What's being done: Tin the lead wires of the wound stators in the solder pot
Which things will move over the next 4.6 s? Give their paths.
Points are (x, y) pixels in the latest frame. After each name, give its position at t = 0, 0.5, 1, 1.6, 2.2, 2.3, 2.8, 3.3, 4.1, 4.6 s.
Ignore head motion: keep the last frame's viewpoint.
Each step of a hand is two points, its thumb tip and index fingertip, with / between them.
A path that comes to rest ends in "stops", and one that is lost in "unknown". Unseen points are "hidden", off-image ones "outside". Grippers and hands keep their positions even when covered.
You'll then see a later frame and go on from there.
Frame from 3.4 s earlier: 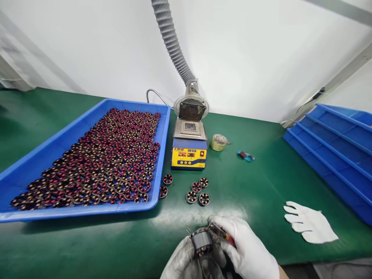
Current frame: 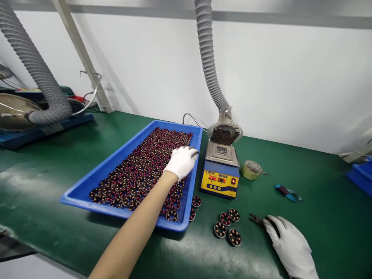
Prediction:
red-handled cutting pliers: (259, 222) (317, 209) stops
wound stator: (192, 215) hidden hidden (256, 171) (244, 180) (247, 180) (243, 168) (239, 169) (234, 173) (237, 174)
left hand: (197, 159)/(197, 157) (193, 217)/(200, 206) unknown
right hand: (267, 221)/(268, 218) (274, 210)/(266, 202) (348, 200)/(321, 178) (266, 179)/(260, 164) (253, 181)/(251, 173) (256, 176)/(257, 178) (247, 174)/(237, 158) (252, 171)/(237, 164) (246, 175)/(233, 162) (248, 173)/(235, 164)

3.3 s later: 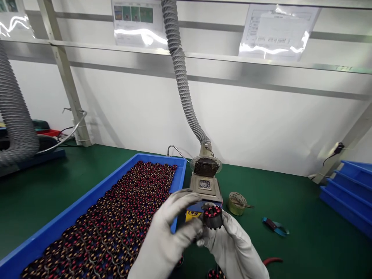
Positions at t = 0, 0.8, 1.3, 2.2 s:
wound stator: (213, 216) (208, 221) (211, 222) (205, 226)
left hand: (197, 218)/(201, 201) (193, 212)/(197, 213) (207, 222)/(210, 220) (204, 212)/(206, 201)
right hand: (224, 217)/(211, 210) (218, 224)/(207, 207) (221, 219)/(210, 209) (207, 230)/(204, 225)

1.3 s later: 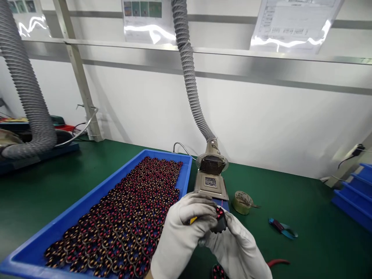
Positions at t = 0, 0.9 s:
wound stator: (219, 219) (212, 222)
left hand: (215, 218)/(218, 216) (212, 208)/(214, 197)
right hand: (229, 217)/(217, 206) (214, 226)/(212, 221)

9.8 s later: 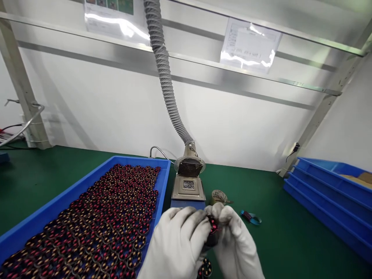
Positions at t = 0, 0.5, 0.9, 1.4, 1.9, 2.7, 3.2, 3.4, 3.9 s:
wound stator: (212, 229) (207, 219) (203, 220) (199, 223) (202, 218) (203, 222) (204, 214) (202, 222) (200, 228)
left hand: (196, 231)/(206, 221) (201, 227)/(207, 211) (187, 221)/(192, 207) (179, 209)/(180, 207) (184, 218)/(185, 203) (191, 226)/(197, 225) (186, 226)/(186, 230) (194, 218)/(191, 197) (189, 213)/(184, 202)
right hand: (231, 217)/(228, 223) (209, 219)/(203, 203) (214, 220)/(201, 210) (207, 221)/(198, 207) (214, 214)/(203, 213) (213, 219)/(202, 208) (212, 217)/(206, 203) (199, 231)/(208, 213) (195, 237)/(208, 229)

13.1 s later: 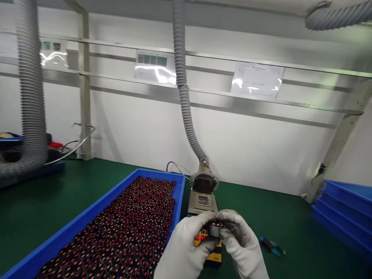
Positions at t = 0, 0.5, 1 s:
wound stator: (216, 229) (224, 239) (218, 236)
left hand: (208, 241)/(214, 217) (211, 244)/(221, 235) (206, 238)/(214, 234)
right hand: (225, 230)/(223, 221) (248, 218)/(242, 226) (238, 215)/(238, 215)

